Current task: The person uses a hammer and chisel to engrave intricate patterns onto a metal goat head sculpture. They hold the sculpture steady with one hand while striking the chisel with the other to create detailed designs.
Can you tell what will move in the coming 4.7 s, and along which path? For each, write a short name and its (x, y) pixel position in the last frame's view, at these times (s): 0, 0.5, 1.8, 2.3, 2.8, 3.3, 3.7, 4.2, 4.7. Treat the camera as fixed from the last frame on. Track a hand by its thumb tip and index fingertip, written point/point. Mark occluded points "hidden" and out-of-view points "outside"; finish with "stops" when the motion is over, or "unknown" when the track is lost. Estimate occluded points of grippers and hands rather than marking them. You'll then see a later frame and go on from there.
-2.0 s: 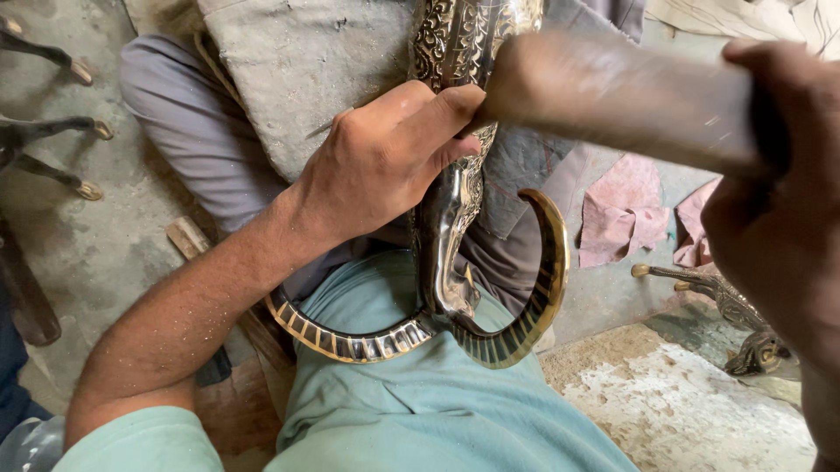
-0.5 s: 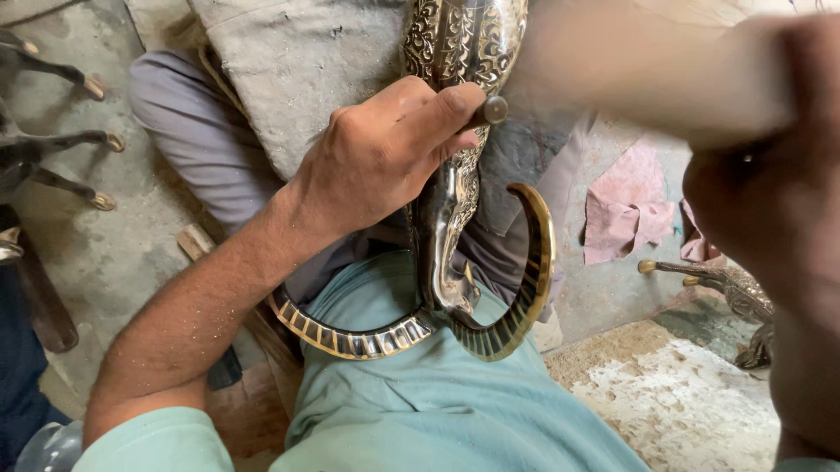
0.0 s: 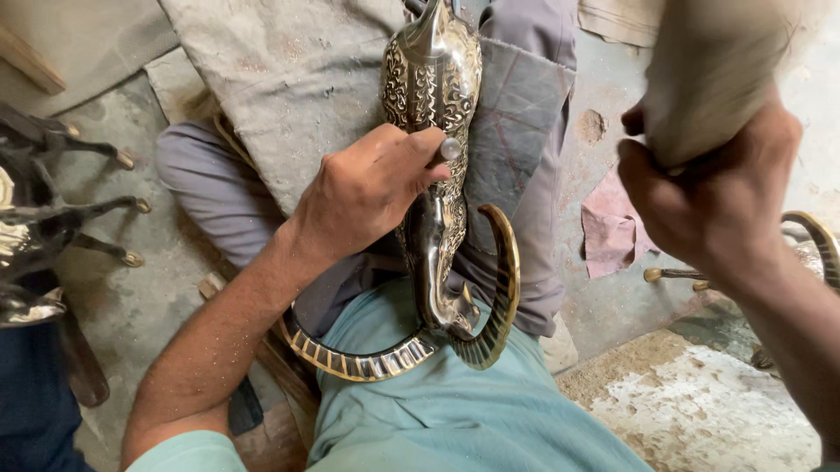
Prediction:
wooden mallet stick: (709, 85) (641, 135) (633, 120) (675, 97) (646, 135) (639, 135) (656, 121) (723, 84) (626, 126)
metal chisel: (446, 153) (434, 158) (440, 149) (448, 155) (449, 161) (449, 164) (449, 164) (437, 138) (440, 140)
right hand: (643, 131)/(646, 109) (638, 116)/(652, 83) (686, 127)/(663, 107) (644, 136)/(641, 116) (643, 115)/(646, 98) (638, 105)/(639, 90) (660, 127)/(654, 97) (653, 102)/(644, 79) (670, 123)/(665, 111)

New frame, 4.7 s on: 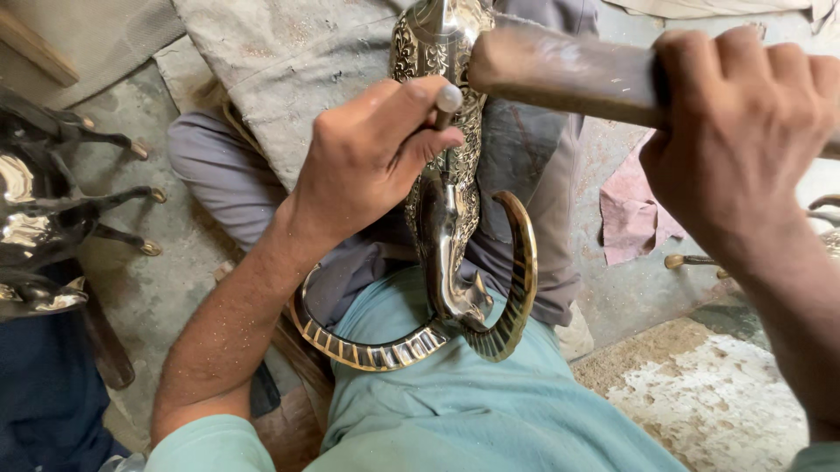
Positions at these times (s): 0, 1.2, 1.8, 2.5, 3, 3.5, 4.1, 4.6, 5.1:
wooden mallet stick: (650, 87) (672, 86) (757, 79) (655, 63) (679, 91) (690, 32) (774, 58) (733, 82) (647, 107)
metal chisel: (444, 113) hidden (458, 133) (438, 111) (443, 122) (461, 120) (457, 130) (455, 130) hidden
left hand: (459, 139)/(445, 94) (446, 146)/(454, 113) (452, 145)/(455, 111) (454, 139)/(432, 90) (457, 139)/(438, 102) (457, 141)/(459, 97) (452, 145)/(458, 108) (450, 147)/(458, 112) (440, 134)/(452, 102)
right hand: (700, 80)/(695, 67) (692, 90)/(701, 45) (716, 107)/(707, 68) (705, 64)/(672, 27) (726, 113)/(711, 65) (653, 82)/(666, 68) (692, 89)/(705, 45) (673, 68)/(686, 47) (661, 81)/(659, 65)

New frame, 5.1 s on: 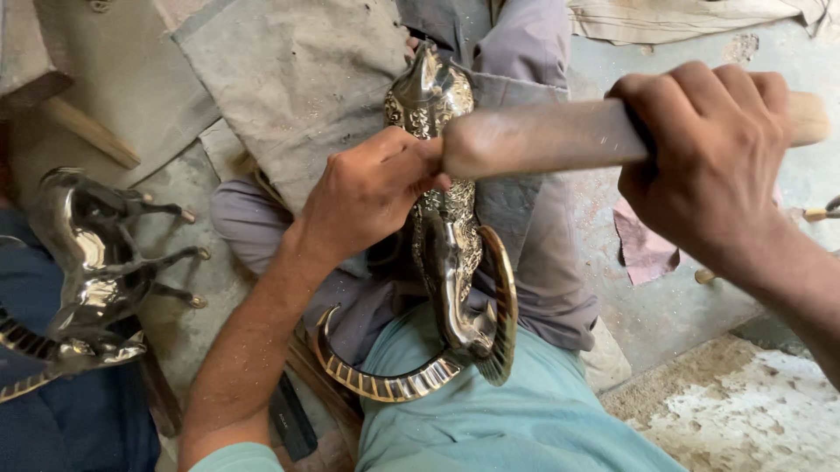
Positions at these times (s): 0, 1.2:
wooden mallet stick: (630, 132) (662, 104)
right hand: (641, 108)/(634, 95) (672, 132)/(673, 103)

